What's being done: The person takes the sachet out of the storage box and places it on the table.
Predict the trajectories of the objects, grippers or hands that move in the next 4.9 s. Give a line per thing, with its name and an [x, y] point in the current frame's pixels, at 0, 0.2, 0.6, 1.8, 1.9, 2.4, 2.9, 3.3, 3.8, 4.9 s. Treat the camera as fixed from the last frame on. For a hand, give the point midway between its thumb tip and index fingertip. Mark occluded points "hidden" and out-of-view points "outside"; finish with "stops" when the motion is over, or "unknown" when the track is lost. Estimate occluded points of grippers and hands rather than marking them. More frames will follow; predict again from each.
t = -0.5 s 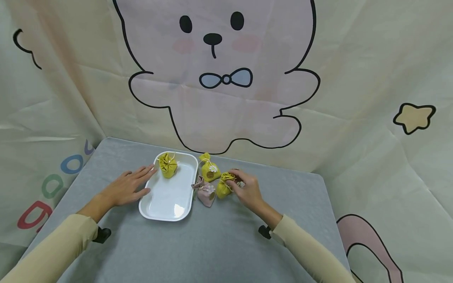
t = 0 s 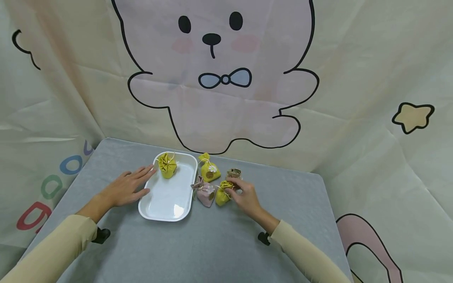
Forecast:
right hand: [228, 186] [228, 189] [227, 189] [204, 168] [200, 167] [186, 165] [178, 165] [173, 163] [168, 164] [165, 163]

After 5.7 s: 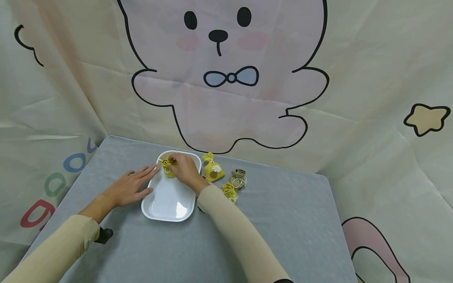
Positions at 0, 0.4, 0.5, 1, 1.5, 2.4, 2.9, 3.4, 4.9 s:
yellow drawstring sachet: [169, 167] [168, 167] [169, 167] [169, 167] [171, 169] [183, 166] [205, 166] [221, 170] [248, 192]
right hand: [170, 164] [170, 165] [170, 165] [171, 163] [173, 161] [188, 158] [211, 157] [230, 162] [257, 187]

